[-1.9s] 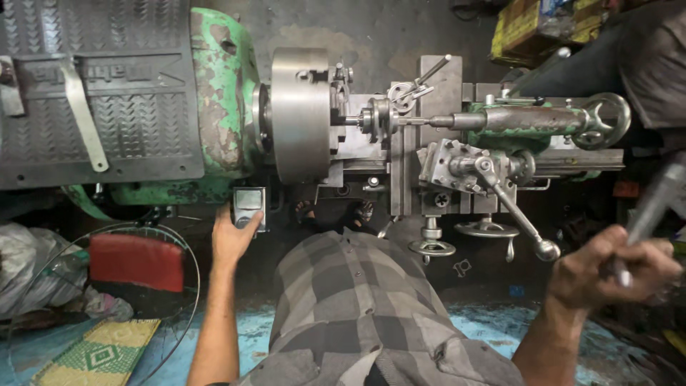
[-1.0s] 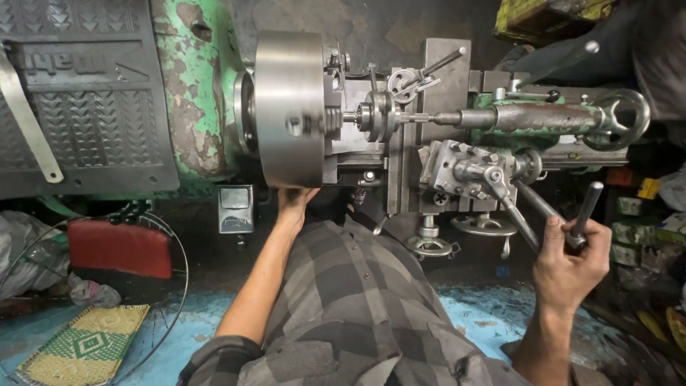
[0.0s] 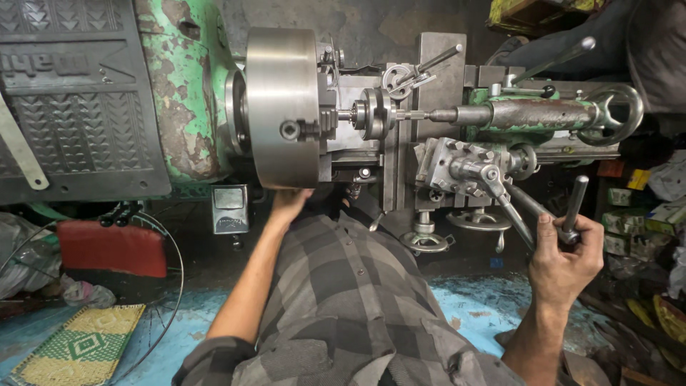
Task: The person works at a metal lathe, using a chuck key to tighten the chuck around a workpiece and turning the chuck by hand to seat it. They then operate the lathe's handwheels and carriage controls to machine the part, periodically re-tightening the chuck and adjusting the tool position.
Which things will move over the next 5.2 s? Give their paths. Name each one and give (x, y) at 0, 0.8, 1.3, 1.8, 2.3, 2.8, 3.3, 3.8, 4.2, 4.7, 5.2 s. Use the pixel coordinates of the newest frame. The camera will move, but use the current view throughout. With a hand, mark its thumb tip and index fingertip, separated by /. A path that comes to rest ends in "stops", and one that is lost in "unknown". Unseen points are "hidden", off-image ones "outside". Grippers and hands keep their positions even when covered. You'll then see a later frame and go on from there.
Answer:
steel T-handle chuck key: (564, 227) (558, 223) (544, 231) (394, 87) (321, 95) (284, 76) (295, 100) (290, 90) (297, 88) (299, 210) (359, 200)
round steel lathe chuck: (284, 108) (286, 108) (288, 93) (292, 97) (285, 147) (285, 147) (285, 147) (285, 147) (285, 147) (288, 107) (290, 108)
left hand: (316, 181)/(309, 181) (263, 21)/(236, 2) (281, 163)/(263, 162) (278, 161)/(273, 140) (256, 176)/(242, 169) (305, 115)/(280, 35) (312, 119)/(305, 91) (315, 107)/(305, 85) (317, 100)/(302, 83) (301, 232)/(310, 221) (262, 161)/(248, 132)
right hand: (545, 221)/(559, 229) (541, 213)/(555, 218) (530, 223)/(558, 238) (371, 97)/(390, 76) (305, 110)/(324, 83) (304, 102)/(308, 76) (397, 220)/(386, 166) (415, 180)/(400, 145) (447, 164)/(398, 118) (322, 234)/(303, 194) (358, 208)/(342, 200)

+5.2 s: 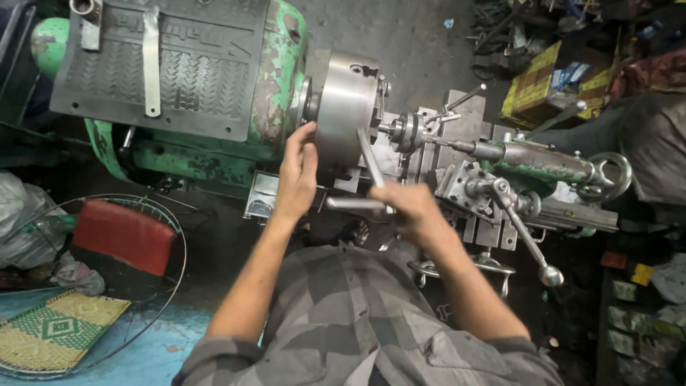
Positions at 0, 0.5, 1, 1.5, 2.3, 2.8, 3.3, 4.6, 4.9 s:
steel T-handle chuck key: (384, 202) (363, 189) (341, 214) (337, 239) (390, 248) (387, 259) (399, 257) (399, 272) (408, 262)
round steel lathe chuck: (347, 110) (345, 109) (345, 109) (345, 109) (345, 109) (345, 109) (345, 109) (338, 112) (322, 133)
left hand: (312, 150)/(306, 128) (291, 183)/(293, 163) (245, 231)/(256, 205) (268, 202)/(272, 207) (261, 207)/(249, 196) (286, 214)/(275, 189) (300, 164)/(296, 154) (314, 153)/(294, 151) (306, 205)/(310, 205)
right hand: (380, 211)/(371, 196) (379, 198)/(350, 174) (388, 262)/(343, 224) (369, 290)/(337, 260) (385, 260)/(385, 242) (390, 270)/(387, 253) (397, 265)/(398, 252) (396, 280)/(397, 266) (405, 272)/(405, 258)

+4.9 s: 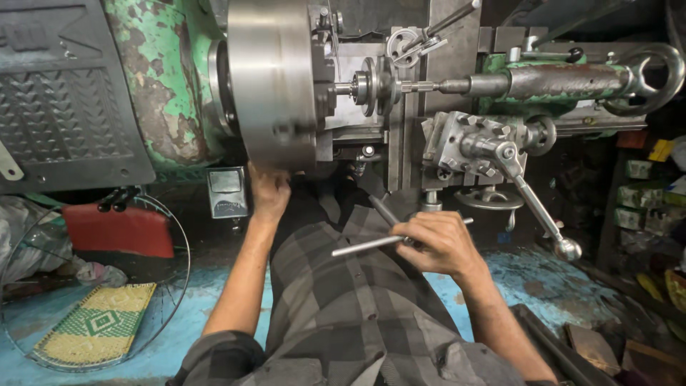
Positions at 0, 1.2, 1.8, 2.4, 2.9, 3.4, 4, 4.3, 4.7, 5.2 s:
steel T-handle chuck key: (401, 235) (395, 240) (419, 206) (317, 83) (272, 61) (276, 68) (309, 82) (280, 65) (301, 40) (250, 25)
round steel lathe chuck: (273, 86) (275, 82) (277, 75) (278, 109) stops
left hand: (280, 176)/(284, 176) (259, 81)/(224, 65) (277, 165)/(263, 140) (250, 165)/(227, 146) (274, 97)/(286, 20) (293, 108)/(312, 64) (299, 111)/(301, 74) (319, 96)/(306, 54) (326, 53)/(316, 1) (287, 18)/outside
right hand: (399, 245)/(397, 233) (394, 246)/(389, 236) (409, 214)/(414, 200) (296, 102)/(320, 75) (289, 88)/(303, 49) (153, 276)/(159, 228) (299, 133)/(336, 87) (397, 133)/(415, 75) (540, 125)/(559, 114) (498, 127)/(509, 131)

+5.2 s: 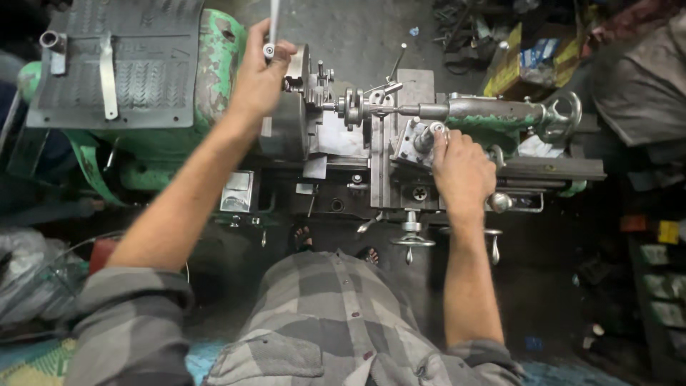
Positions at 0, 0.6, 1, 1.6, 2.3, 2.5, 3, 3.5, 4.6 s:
steel T-handle chuck key: (269, 50) (268, 75) (266, 148) (270, 141) outside outside outside (277, 12) (280, 236)
round steel lathe chuck: (285, 107) (282, 108) (279, 100) (281, 87) (282, 103) stops
left hand: (288, 45)/(280, 21) (255, 81)/(269, 86) (268, 169)/(262, 166) (264, 156)/(281, 137) outside outside outside (310, 28)/(298, 16) (222, 258)/(228, 258)
right hand: (437, 134)/(452, 144) (418, 145)/(443, 140) (417, 151)/(445, 138) (418, 144)/(443, 142) (425, 143)/(447, 144) (424, 143)/(448, 145) (426, 140)/(451, 143) (414, 126)/(436, 100) (289, 242)/(273, 224)

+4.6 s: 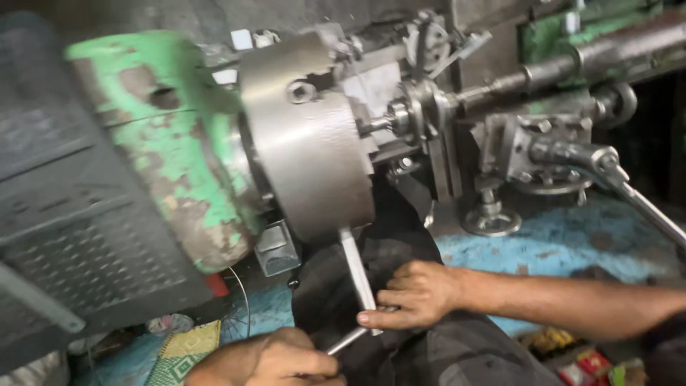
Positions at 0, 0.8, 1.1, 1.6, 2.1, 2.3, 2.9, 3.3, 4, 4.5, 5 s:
steel T-handle chuck key: (371, 317) (425, 300) (427, 282) (422, 276) (426, 273) (428, 270) (437, 262) (440, 263) (439, 266) (400, 283) (359, 268)
round steel lathe chuck: (309, 137) (309, 137) (309, 137) (309, 137) (309, 137) (304, 139) (301, 134) (301, 135) (303, 122) (310, 130) (312, 148)
left hand: (327, 382)/(332, 377) (297, 253)/(261, 250) (270, 241)/(243, 238) (302, 240)/(259, 228) (299, 237)/(287, 229) (293, 216)/(277, 202) (304, 231)/(290, 215) (295, 212)/(283, 190) (309, 201)/(291, 181) (277, 157)/(266, 127) outside/(216, 323)
right hand: (381, 314)/(361, 313) (426, 303)/(422, 296) (436, 291)/(421, 277) (433, 285)/(418, 270) (436, 285)/(422, 267) (437, 282)/(424, 266) (442, 274)/(433, 257) (444, 275)/(437, 259) (444, 278)/(436, 263) (405, 276)/(398, 285) (365, 290)/(350, 267)

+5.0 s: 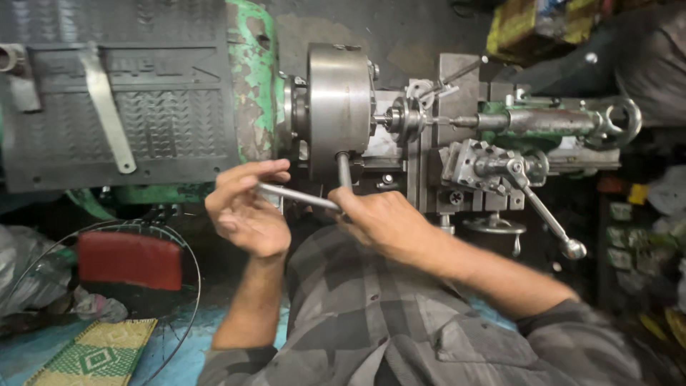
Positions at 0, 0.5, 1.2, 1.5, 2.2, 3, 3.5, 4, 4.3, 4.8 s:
steel T-handle chuck key: (343, 204) (351, 237) (348, 242) (341, 266) (357, 273) (365, 270) (619, 284) (600, 240) (584, 235) (584, 235)
left hand: (222, 216)/(252, 170) (304, 267)/(307, 269) (255, 204)/(279, 227) (287, 224)/(253, 208) (277, 228)/(238, 210) (300, 198)/(294, 182) (311, 80)/(321, 51) (305, 63)/(310, 45) stops
right hand: (342, 224)/(337, 200) (373, 261)/(345, 239) (356, 261)/(340, 238) (359, 264)/(335, 252) (362, 286)/(353, 267) (370, 281)/(362, 263) (659, 320)/(641, 317) (588, 233)/(581, 232) (573, 233)/(567, 235) (571, 231)/(566, 232)

